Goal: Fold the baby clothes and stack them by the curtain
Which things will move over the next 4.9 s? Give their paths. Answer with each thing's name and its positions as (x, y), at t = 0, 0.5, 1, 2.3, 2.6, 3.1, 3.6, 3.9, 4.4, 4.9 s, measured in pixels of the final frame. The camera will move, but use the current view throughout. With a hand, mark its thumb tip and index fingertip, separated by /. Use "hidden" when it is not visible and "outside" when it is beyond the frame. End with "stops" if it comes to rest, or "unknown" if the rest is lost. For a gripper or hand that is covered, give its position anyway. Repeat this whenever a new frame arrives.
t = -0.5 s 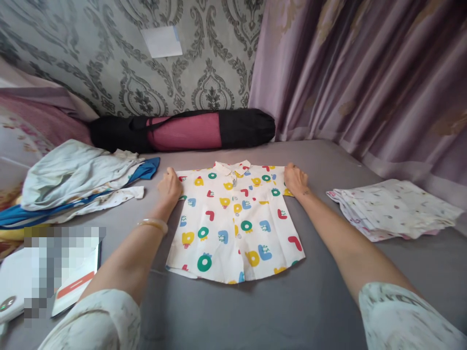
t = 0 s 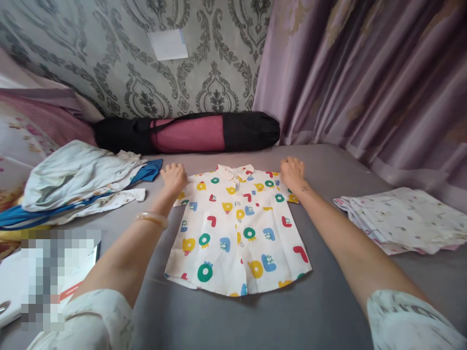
left hand: (186, 174)/(185, 171) (221, 171)/(219, 170) (218, 171)/(214, 166) (181, 244)/(173, 250) (178, 248)/(170, 250) (238, 270)/(235, 268) (249, 288)/(249, 274) (242, 278)/(246, 265) (249, 283)/(253, 259) (248, 283)/(252, 260)
right hand: (281, 168)/(279, 168) (251, 169)/(251, 171) (255, 170)/(254, 167) (296, 245)/(299, 249) (298, 249)/(301, 251) (257, 238)/(257, 218) (250, 303)/(246, 279) (255, 273)/(254, 281) (257, 209)/(260, 194) (266, 276)/(259, 245)

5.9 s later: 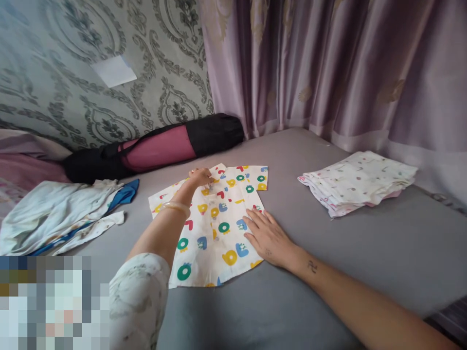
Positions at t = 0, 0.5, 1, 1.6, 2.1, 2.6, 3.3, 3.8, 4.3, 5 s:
white baby shirt with colorful letters: (215, 220) (215, 219) (216, 221) (214, 217) (215, 219) (213, 223) (205, 224) (202, 225) (198, 224) (198, 224)
left hand: (214, 181)/(211, 179) (210, 178)/(211, 174) (227, 175)/(228, 169) (268, 177)/(262, 174) (265, 176)/(264, 174) (243, 163)/(242, 164) (213, 180)/(203, 177) (216, 195)/(217, 186) (246, 250)/(249, 239) (248, 256)/(250, 234)
right hand: (246, 234)/(243, 219) (246, 233)/(243, 218) (246, 235)/(243, 218) (268, 206)/(261, 202) (264, 217)/(267, 225) (257, 227)/(258, 227) (244, 241)/(242, 242) (246, 242)/(239, 230) (219, 190)/(219, 182) (211, 182)/(216, 173)

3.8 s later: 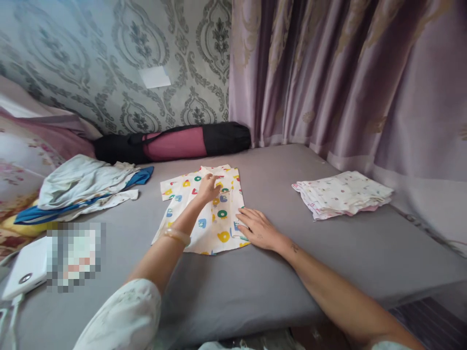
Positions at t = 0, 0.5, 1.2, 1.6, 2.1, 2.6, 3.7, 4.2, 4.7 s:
left hand: (220, 187)/(221, 180) (239, 231)/(243, 225) (240, 237)/(244, 221) (226, 223)/(228, 212) (220, 223)/(218, 212) (223, 223)/(217, 210) (211, 219)/(211, 210) (200, 217)/(203, 206) (198, 215)/(200, 204)
right hand: (240, 226)/(235, 218) (223, 184)/(224, 178) (217, 177)/(221, 171) (213, 176)/(216, 170) (209, 177)/(212, 172) (198, 178)/(204, 172) (222, 178)/(225, 172) (222, 188)/(227, 179) (222, 205)/(228, 193)

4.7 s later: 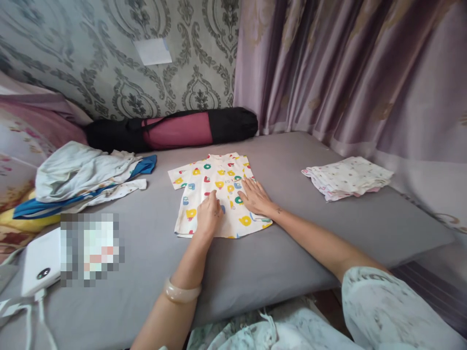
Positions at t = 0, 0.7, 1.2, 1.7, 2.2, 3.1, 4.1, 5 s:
white baby shirt with colorful letters: (220, 193) (221, 194) (220, 193) (222, 194) (222, 195) (232, 193) stops
left hand: (217, 202)/(217, 192) (186, 198)/(183, 196) (186, 199)/(186, 203) (190, 204)/(187, 207) (194, 199)/(192, 198) (214, 196)/(214, 199) (227, 205)/(218, 194) (235, 210)/(219, 199)
right hand: (239, 192)/(242, 180) (239, 197)/(242, 196) (182, 176)/(184, 182) (173, 185)/(170, 180) (202, 158)/(197, 156) (225, 173)/(223, 165) (201, 168)/(203, 162) (203, 169)/(201, 163)

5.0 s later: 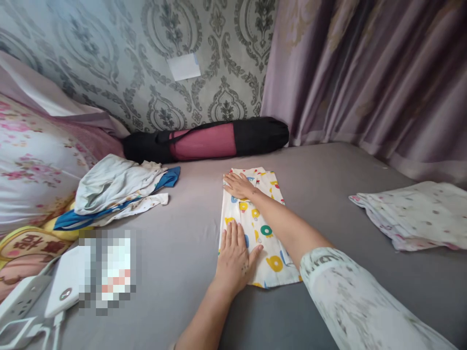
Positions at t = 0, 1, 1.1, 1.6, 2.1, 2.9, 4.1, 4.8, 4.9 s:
left hand: (260, 246)/(241, 225) (247, 238)/(241, 226) (245, 237)/(240, 225) (242, 237)/(239, 225) (240, 239)/(240, 227) (234, 243)/(239, 228) (234, 240)/(240, 233) (258, 248)/(250, 225) (253, 257)/(247, 230)
right hand: (224, 186)/(223, 178) (238, 187)/(238, 180) (242, 182)/(242, 175) (244, 181)/(245, 175) (234, 187)/(236, 180) (223, 182)/(227, 174) (248, 179)/(250, 172) (267, 253)/(265, 228) (277, 266)/(269, 237)

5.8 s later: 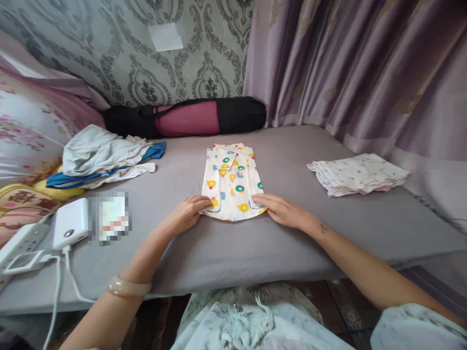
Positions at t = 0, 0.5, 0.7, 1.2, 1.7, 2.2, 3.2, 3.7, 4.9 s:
white baby shirt with colorful letters: (233, 181) (231, 175) (231, 173) stops
left hand: (199, 212)/(215, 206) (204, 198)/(206, 199) (203, 194)/(202, 199) (204, 193)/(200, 196) (222, 187)/(223, 181) (224, 188)/(224, 180) (230, 193)/(226, 180) (225, 190)/(219, 178) (228, 196)/(228, 197)
right hand: (270, 209)/(252, 200) (261, 195)/(256, 198) (261, 189)/(263, 197) (265, 189)/(268, 195) (240, 180)/(241, 179) (244, 183)/(239, 179) (234, 195)/(229, 184) (241, 191)/(235, 179) (238, 200)/(233, 188)

